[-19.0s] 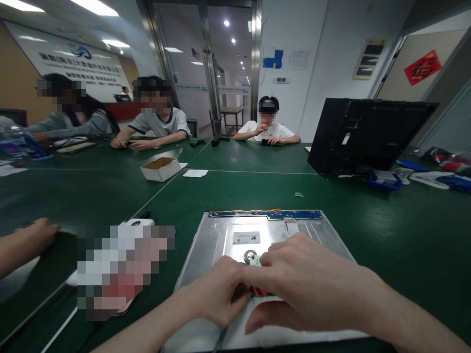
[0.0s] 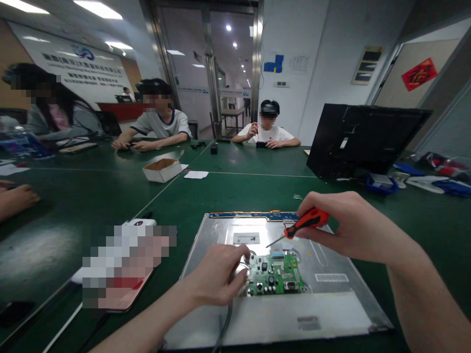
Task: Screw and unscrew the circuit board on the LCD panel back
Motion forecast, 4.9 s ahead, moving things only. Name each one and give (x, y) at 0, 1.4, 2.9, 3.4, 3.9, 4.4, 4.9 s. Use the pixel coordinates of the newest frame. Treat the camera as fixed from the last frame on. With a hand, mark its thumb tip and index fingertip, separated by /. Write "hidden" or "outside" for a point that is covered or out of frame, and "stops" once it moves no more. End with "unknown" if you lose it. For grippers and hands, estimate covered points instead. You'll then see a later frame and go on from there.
orange and black screwdriver: (299, 227) (299, 227) (301, 224) (306, 221) (314, 213) (321, 211) (316, 227)
left hand: (243, 272)/(249, 265) (254, 236)/(252, 240) (294, 253)/(297, 255) (293, 254)/(295, 254) (296, 253)/(297, 254) (292, 254)/(296, 254) (291, 253)/(297, 254)
right hand: (297, 233)/(300, 222) (302, 230)/(299, 224) (304, 227)/(301, 222) (307, 222)/(314, 218) (318, 210)/(320, 208) (326, 206)/(331, 198) (317, 229)/(329, 203)

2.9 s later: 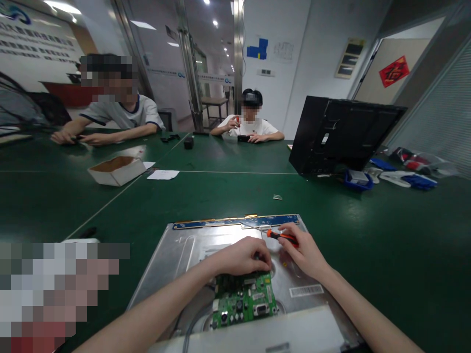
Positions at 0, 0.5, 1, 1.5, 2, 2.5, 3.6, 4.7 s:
orange and black screwdriver: (277, 235) (282, 232) (291, 223) (297, 223) (291, 246) (288, 247) (283, 252) (284, 250)
right hand: (280, 239)/(278, 233) (283, 235)/(290, 229) (295, 222)/(298, 217) (302, 218)/(309, 207) (292, 247)/(305, 219) (288, 248)/(297, 227) (285, 255)/(293, 233) (282, 256)/(293, 229)

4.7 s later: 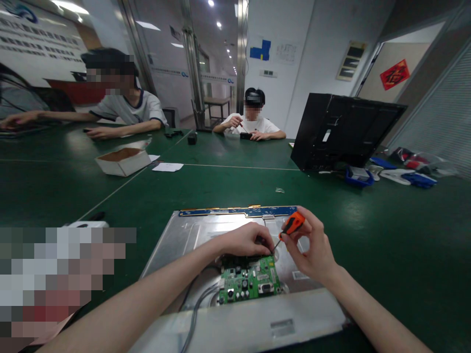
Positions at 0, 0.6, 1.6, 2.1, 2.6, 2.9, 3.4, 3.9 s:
orange and black screwdriver: (288, 229) (288, 228) (243, 224) (240, 225) (238, 226) (237, 227) (233, 230) (227, 234)
left hand: (267, 255)/(274, 256) (268, 255)/(273, 256) (221, 261)/(227, 259) (224, 261)/(226, 264) (221, 263)/(224, 266) stops
right hand: (285, 237)/(297, 208) (286, 237)/(299, 206) (241, 234)/(251, 205) (240, 235)/(246, 205) (236, 238)/(241, 209) (236, 239)/(241, 208) (233, 242)/(237, 211) (230, 244)/(224, 213)

